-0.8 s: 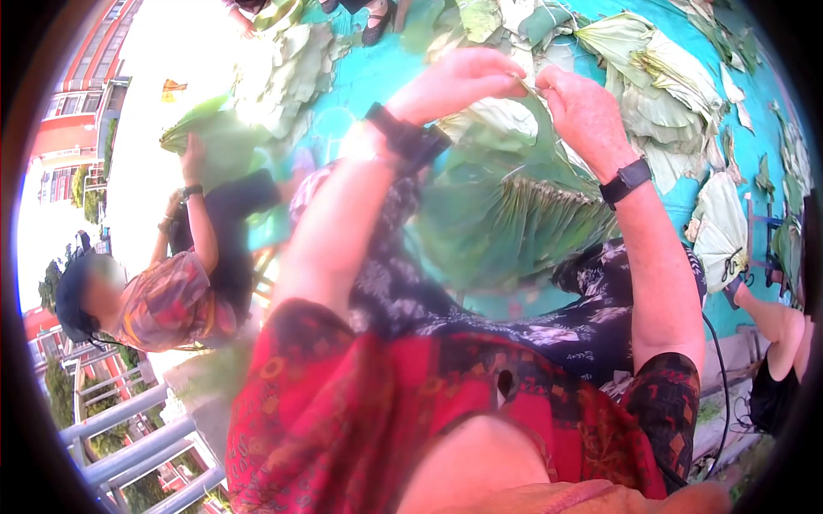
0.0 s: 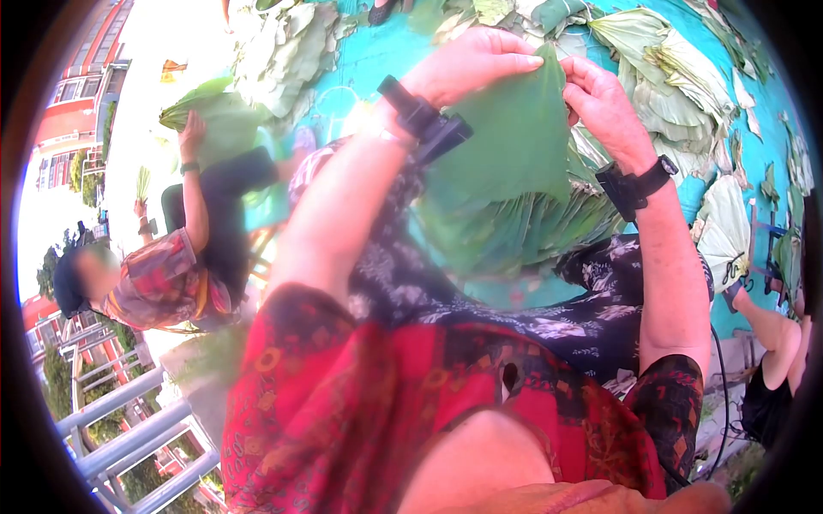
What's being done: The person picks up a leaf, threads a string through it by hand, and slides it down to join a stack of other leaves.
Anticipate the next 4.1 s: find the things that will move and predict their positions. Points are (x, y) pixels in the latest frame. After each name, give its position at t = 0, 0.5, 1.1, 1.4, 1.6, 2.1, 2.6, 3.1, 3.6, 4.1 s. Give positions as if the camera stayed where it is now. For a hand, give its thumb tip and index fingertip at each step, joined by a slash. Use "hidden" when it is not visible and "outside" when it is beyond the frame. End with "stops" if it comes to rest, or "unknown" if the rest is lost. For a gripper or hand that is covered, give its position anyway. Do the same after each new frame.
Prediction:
broad green leaf: (508, 139) (523, 158) (525, 151) (524, 153) (526, 157) (510, 147) (514, 145) (478, 173) (470, 201) (465, 208)
white string: hidden hidden hidden hidden hidden hidden hidden (556, 104) (568, 130) (582, 130)
left hand: (538, 63)/(544, 72) (539, 69)/(546, 74) (540, 73)/(545, 76) (538, 75)/(543, 81) (541, 77)/(546, 80) (532, 68)/(532, 66) (542, 82)/(543, 76) (509, 129)/(509, 120) (502, 167)/(498, 163) (491, 184)/(491, 160)
right hand: (562, 88)/(547, 80) (563, 87)/(548, 78) (560, 87)/(548, 80) (555, 86)/(545, 81) (557, 85)/(547, 77) (553, 82)/(544, 55) (552, 76)/(547, 65) (628, 17)/(615, 13) (646, 16)/(635, 11) (658, 21)/(646, 9)

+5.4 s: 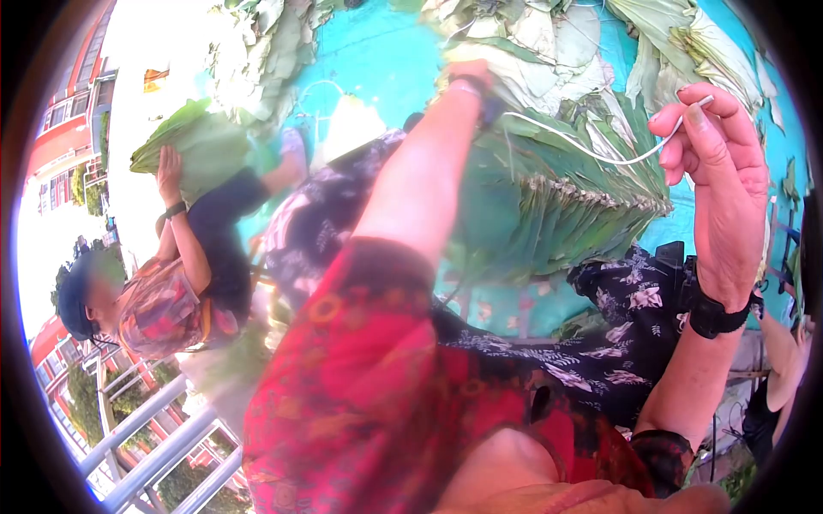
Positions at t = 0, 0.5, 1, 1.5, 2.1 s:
white string: (597, 157) (603, 206) (603, 201) (602, 196) (605, 184)
folded pale green leaf: hidden (542, 102) (603, 225) (581, 177) (539, 126)
left hand: (487, 67)/(483, 74) (546, 57)/(534, 61) (624, 183)/(618, 170) (609, 104)/(609, 79) (572, 63)/(567, 50)
right hand: (696, 115)/(677, 89) (641, 107)/(638, 93) (635, 123)/(629, 117) (655, 122)/(639, 115) (659, 118)/(646, 89)

